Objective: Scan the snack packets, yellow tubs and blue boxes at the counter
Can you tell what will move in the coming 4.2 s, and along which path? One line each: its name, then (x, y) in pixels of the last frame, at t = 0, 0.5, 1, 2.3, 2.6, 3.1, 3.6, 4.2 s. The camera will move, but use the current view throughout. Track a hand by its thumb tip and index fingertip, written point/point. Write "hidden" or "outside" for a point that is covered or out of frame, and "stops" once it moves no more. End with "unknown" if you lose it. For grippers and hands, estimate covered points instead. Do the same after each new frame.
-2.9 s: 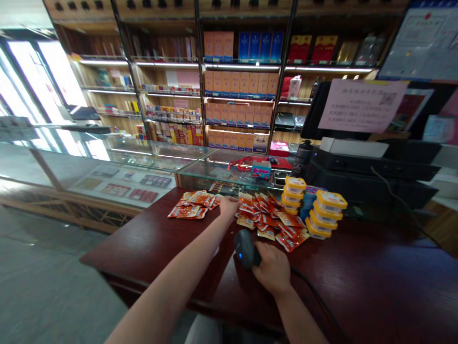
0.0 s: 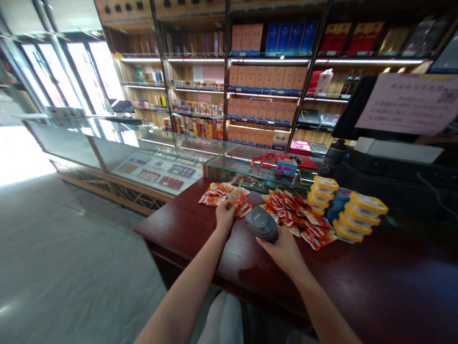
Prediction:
black handheld barcode scanner: (262, 225) (272, 242) (273, 239) stops
orange-red snack packet: (238, 199) (231, 196) (255, 198) (266, 197) (264, 197) (264, 197) (264, 197) hidden
left hand: (238, 205)/(237, 206) (232, 200)/(231, 199) (261, 204)/(256, 202) (272, 209)/(270, 200) (270, 207)/(264, 193) (242, 196)/(243, 198) (247, 202)/(244, 197) unknown
right hand: (259, 237)/(259, 231) (282, 254)/(279, 241) (282, 249)/(280, 240) (284, 252)/(280, 241) (283, 253)/(279, 242) (282, 253)/(278, 243) (283, 252)/(279, 242) (277, 251)/(275, 239)

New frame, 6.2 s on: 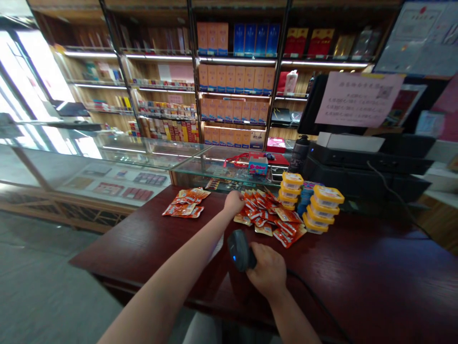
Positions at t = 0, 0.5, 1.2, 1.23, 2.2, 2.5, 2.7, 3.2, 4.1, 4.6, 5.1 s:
black handheld barcode scanner: (241, 251) (241, 254) (242, 257) (242, 258) (236, 247) (233, 246) (234, 246) (242, 253) stops
orange-red snack packet: (172, 210) (172, 210) hidden hidden (197, 218) (198, 218) (199, 218) (201, 213) (246, 194) hidden hidden
left hand: (246, 202)/(246, 203) (212, 209)/(210, 203) (194, 216)/(178, 210) (193, 216)/(177, 211) (196, 212)/(192, 206) (197, 213)/(193, 206) (197, 212)/(193, 205) (198, 213)/(191, 204) (247, 191)/(247, 193) unknown
right hand: (251, 262)/(249, 251) (253, 266)/(249, 254) (254, 269)/(248, 257) (254, 269)/(248, 257) (235, 263)/(236, 251) (231, 261)/(234, 251) (235, 262)/(236, 254) (253, 265)/(249, 252) stops

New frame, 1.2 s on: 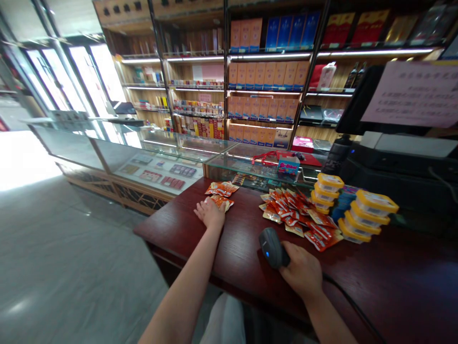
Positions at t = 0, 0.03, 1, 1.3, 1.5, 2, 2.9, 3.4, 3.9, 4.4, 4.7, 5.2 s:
black handheld barcode scanner: (273, 248) (273, 249) (269, 237) (267, 235) (268, 236) (273, 245) (273, 242) (272, 243) (272, 244) (273, 247) stops
orange-red snack packet: hidden hidden (232, 205) (232, 206) (233, 206) (235, 202) (278, 189) hidden hidden hidden hidden hidden
orange-red snack packet: (224, 204) (224, 204) (224, 204) (224, 204) (224, 204) (224, 204) (224, 204) (224, 204) (224, 204) (224, 204) (224, 204) (234, 200)
left hand: (226, 204)/(212, 197) (225, 205)/(211, 198) (230, 200)/(226, 194) (231, 201)/(227, 195) (231, 201)/(227, 194) (232, 201)/(224, 193) (278, 186)/(277, 188) unknown
right hand: (285, 261)/(280, 249) (286, 261)/(280, 249) (269, 251)/(268, 241) (265, 249)/(266, 241) (268, 251)/(269, 243) (285, 257)/(280, 245) (285, 254)/(280, 244) (284, 255)/(279, 245) stops

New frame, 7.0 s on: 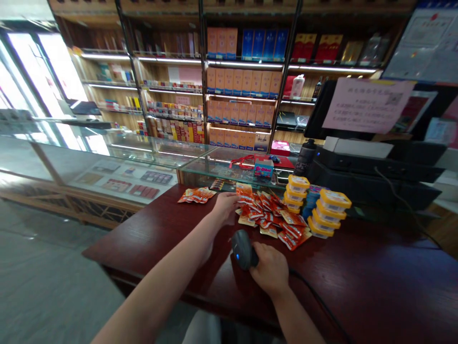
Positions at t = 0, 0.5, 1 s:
orange-red snack packet: (244, 193) (256, 195) hidden
left hand: (243, 196)/(241, 197) (256, 197)/(255, 197) (210, 202)/(210, 197)

